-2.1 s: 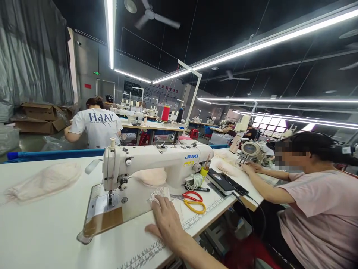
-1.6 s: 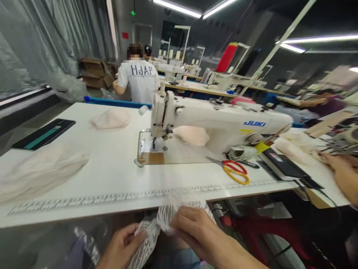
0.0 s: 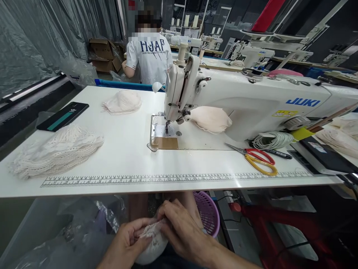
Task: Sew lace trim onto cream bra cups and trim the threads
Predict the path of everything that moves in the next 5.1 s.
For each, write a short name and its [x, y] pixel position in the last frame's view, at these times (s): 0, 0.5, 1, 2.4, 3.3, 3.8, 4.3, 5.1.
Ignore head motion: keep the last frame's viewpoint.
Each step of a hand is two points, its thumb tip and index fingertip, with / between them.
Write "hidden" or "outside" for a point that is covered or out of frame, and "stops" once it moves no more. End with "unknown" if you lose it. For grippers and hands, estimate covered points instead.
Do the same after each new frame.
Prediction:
cream lace bra cup piece: [154, 242] [156, 243] [153, 242] [152, 242] [147, 249] [161, 240] [163, 243] [165, 248]
left hand: [158, 233]/[163, 224] [158, 230]/[163, 231] [151, 236]/[154, 238] [149, 240]/[141, 253] [160, 230]/[147, 238] [146, 219]/[141, 215] [160, 236]/[155, 253] [152, 262]/[159, 267]
right hand: [162, 225]/[160, 224] [158, 222]/[158, 225] [175, 225]/[161, 223] [165, 256]/[157, 231] [157, 248]/[158, 224] [158, 228]/[160, 232] [167, 249]/[164, 242] [175, 237]/[174, 234]

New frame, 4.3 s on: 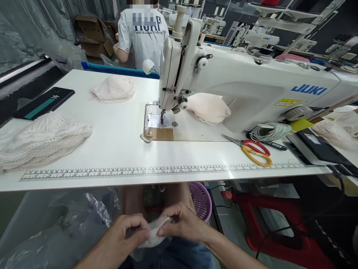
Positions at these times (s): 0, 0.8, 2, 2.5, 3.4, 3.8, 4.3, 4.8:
cream lace bra cup piece: [154, 235] [157, 240] [158, 238] [158, 238] [154, 243] [153, 245] [153, 245] [151, 248]
left hand: [152, 227]/[147, 243] [145, 251]/[151, 256] [149, 248]/[150, 251] [153, 246]/[149, 253] [148, 251]/[144, 257] [150, 249]/[145, 257] [142, 253]/[145, 257] [138, 251]/[145, 257]
right hand: [159, 240]/[156, 232] [168, 228]/[167, 224] [164, 240]/[163, 233] [161, 238]/[160, 234] [155, 259]/[155, 242] [154, 250]/[156, 242] [159, 241]/[160, 235] [162, 236]/[170, 233]

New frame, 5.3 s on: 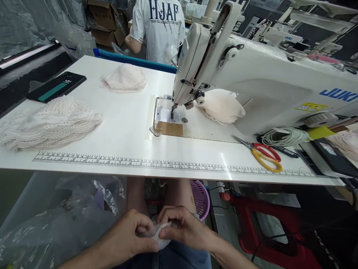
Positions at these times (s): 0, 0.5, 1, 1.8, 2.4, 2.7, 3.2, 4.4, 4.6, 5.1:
cream lace bra cup piece: [161, 237] [158, 234] [158, 236] [158, 238] [160, 238] [160, 236] [156, 235] [184, 205] [183, 210] [183, 226]
cream lace bra cup piece: hidden hidden hidden hidden hidden hidden hidden [94, 132] [93, 122] [93, 122]
left hand: [158, 246]/[150, 247] [153, 237]/[145, 244] [161, 237]/[153, 245] [159, 236]/[150, 241] [156, 236]/[146, 242] [156, 235]/[148, 242] [156, 233]/[146, 241] [126, 95]/[118, 91] [176, 189]/[175, 166] [181, 211]/[171, 217]
right hand: [158, 237]/[160, 234] [161, 238]/[163, 230] [161, 241]/[162, 231] [160, 236]/[163, 233] [163, 235]/[165, 226] [169, 250]/[167, 222] [164, 245]/[160, 222] [189, 193]/[188, 199] [191, 199]/[186, 207] [186, 202]/[187, 208]

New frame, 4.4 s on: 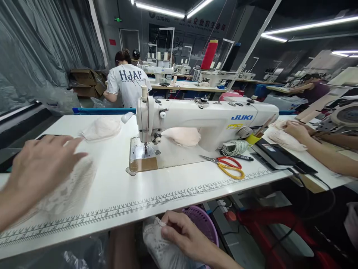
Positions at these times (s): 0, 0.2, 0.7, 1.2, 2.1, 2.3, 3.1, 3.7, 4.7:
cream lace bra cup piece: [159, 245] [159, 251] outside outside outside outside outside outside outside
cream lace bra cup piece: [66, 191] [64, 179] stops
left hand: [94, 153]/[90, 148] [150, 229]/[150, 203] [159, 254]/[154, 268] outside [173, 268]/outside [173, 268]/outside outside outside outside
right hand: [161, 229]/[165, 236] [164, 235]/[164, 248] [164, 241]/[169, 249] [178, 251]/[178, 265] [195, 246]/[192, 249] [211, 242]/[207, 247] outside outside [160, 264]/[164, 268]

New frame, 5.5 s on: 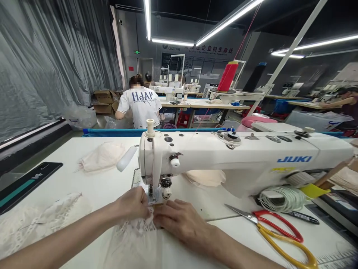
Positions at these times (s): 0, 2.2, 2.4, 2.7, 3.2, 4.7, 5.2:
cream lace bra cup piece: [136, 235] [144, 205] [145, 206] [145, 207] [141, 252] hidden hidden
cream lace bra cup piece: [59, 217] [59, 217] [59, 217] [59, 217] [59, 217] [67, 232] outside
right hand: [161, 219]/[155, 221] [159, 208]/[152, 203] [159, 210]/[154, 204] [162, 208]/[156, 206] [154, 224]/[151, 224] unknown

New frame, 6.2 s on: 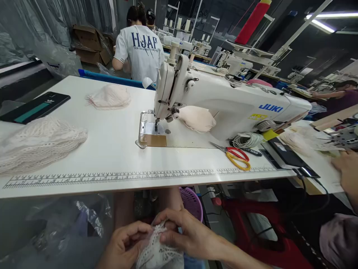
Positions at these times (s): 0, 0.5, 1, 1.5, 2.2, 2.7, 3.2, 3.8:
cream lace bra cup piece: [167, 250] [160, 231] [151, 217] [146, 246] [141, 253] [140, 255] [142, 257] [143, 253]
cream lace bra cup piece: [151, 248] [151, 237] [145, 221] hidden hidden hidden hidden hidden
left hand: [153, 238]/[155, 238] [148, 230]/[146, 229] [138, 232]/[137, 227] [142, 252]/[135, 250] [128, 266]/[132, 261] outside/[138, 254] [138, 258]/[137, 256] [138, 255]/[141, 262]
right hand: [160, 238]/[157, 229] [158, 226]/[158, 224] [155, 211]/[158, 211] [158, 236]/[155, 231] [151, 254]/[155, 248] [147, 253]/[150, 249] [151, 248]/[155, 242] [147, 253]/[149, 249]

